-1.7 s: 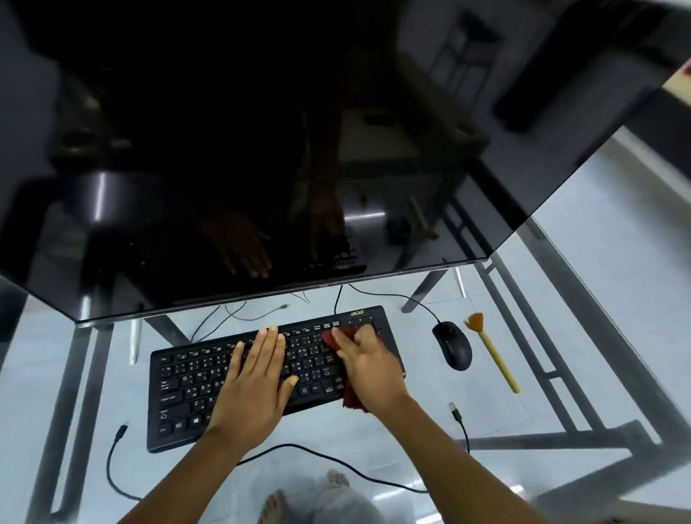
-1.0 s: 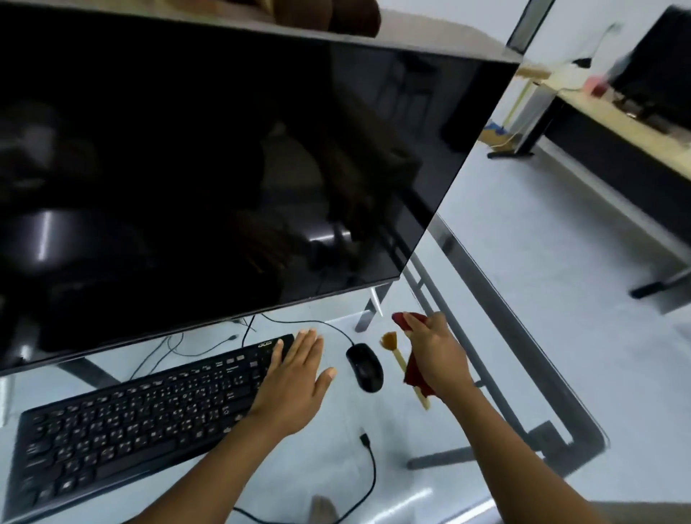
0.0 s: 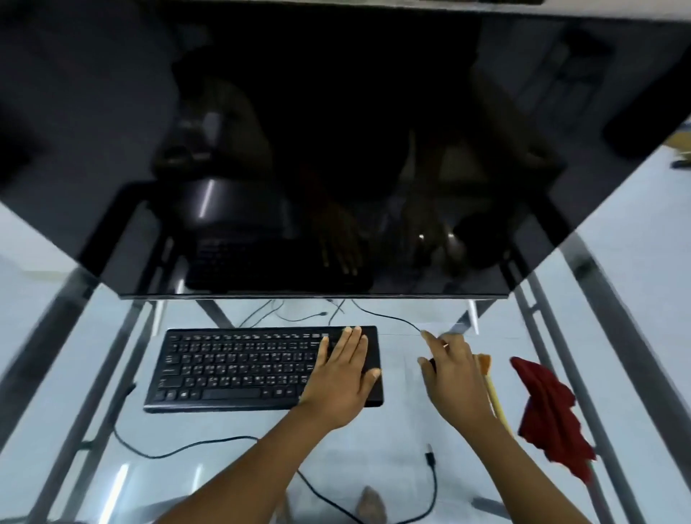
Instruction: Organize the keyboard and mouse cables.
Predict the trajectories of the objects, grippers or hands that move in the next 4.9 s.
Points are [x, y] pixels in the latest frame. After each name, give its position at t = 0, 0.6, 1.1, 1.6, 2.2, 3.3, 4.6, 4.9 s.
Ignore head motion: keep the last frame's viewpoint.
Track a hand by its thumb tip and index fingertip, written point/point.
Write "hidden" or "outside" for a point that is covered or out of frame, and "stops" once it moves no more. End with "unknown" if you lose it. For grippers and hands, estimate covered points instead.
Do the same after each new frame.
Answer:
black keyboard: [265, 368] [268, 367] [270, 358] [268, 333] [268, 319] stops
black computer mouse: [449, 384] [449, 384] [449, 384] [449, 384] [449, 384] [440, 331] [447, 326] [447, 326]
left hand: [378, 368]/[364, 331] [212, 387]/[179, 351] [201, 403]/[159, 349] [194, 365]/[167, 337] [202, 348]/[173, 321] [270, 351]/[255, 330] [144, 397]/[136, 383] [145, 363]/[140, 356]
right hand: [424, 368]/[427, 340] [345, 399]/[375, 341] [347, 390]/[371, 343] [344, 364]/[371, 337] [345, 341]/[374, 312] [433, 338]/[446, 319] [294, 354]/[296, 330] [201, 340]/[208, 317]

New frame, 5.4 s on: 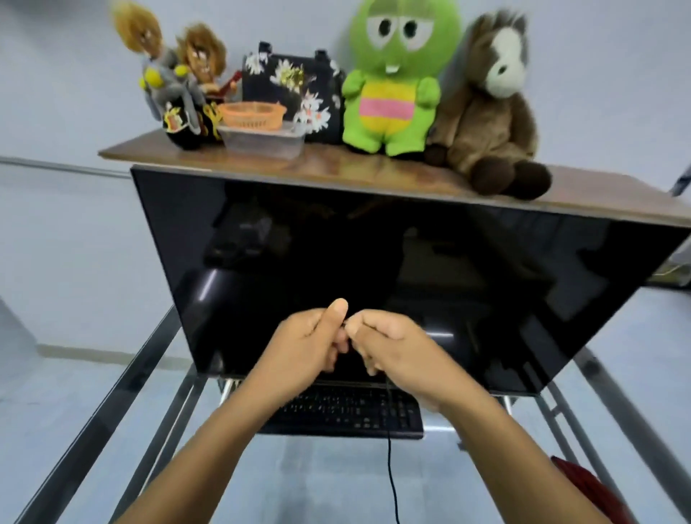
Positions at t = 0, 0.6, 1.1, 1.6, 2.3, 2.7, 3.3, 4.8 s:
black USB cable: [390, 454] [425, 296] [469, 267] [413, 298] [417, 310] [441, 296] [426, 304] [452, 409]
left hand: [347, 300]/[344, 348] [371, 146]/[396, 144] [440, 260]/[467, 300] [413, 270]/[405, 310] [414, 268]/[409, 314] [428, 242]/[410, 289] [416, 264]/[419, 294] [449, 429]/[442, 429]
right hand: [348, 324]/[339, 347] [428, 329]/[404, 344] [453, 262]/[433, 279] [411, 294]/[405, 304] [430, 292]/[426, 289] [426, 275]/[412, 285] [441, 291]/[410, 288] [466, 425]/[462, 434]

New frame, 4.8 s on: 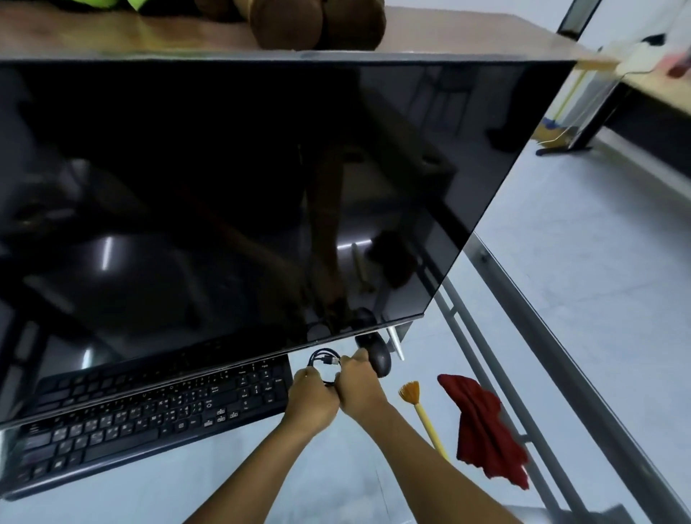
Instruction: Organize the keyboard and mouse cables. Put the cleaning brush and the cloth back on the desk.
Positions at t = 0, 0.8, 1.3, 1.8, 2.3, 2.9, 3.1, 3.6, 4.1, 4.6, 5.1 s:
red cloth: [484, 428] [485, 433] [542, 345] outside outside [482, 42] [476, 51] [474, 36] [514, 16] [507, 6] [470, 20]
yellow cleaning brush: [425, 421] [431, 436] [473, 379] outside outside [432, 27] [437, 29] [438, 26] [441, 32] stops
left hand: [324, 389]/[321, 386] [429, 402]/[418, 405] [473, 335]/[459, 351] outside/[650, 6] outside [412, 24]/[408, 37] [420, 21]/[406, 41] [421, 21]/[403, 44] [488, 45]/[460, 36] [457, 37]/[461, 25] [446, 45]/[435, 22]
right hand: [345, 375]/[343, 385] [474, 395]/[479, 400] [539, 313]/[535, 308] outside outside [469, 8]/outside [448, 28]/[442, 19] [444, 23]/[434, 15] [504, 51]/[487, 39] [517, 38]/[493, 35] [469, 30]/[463, 25]

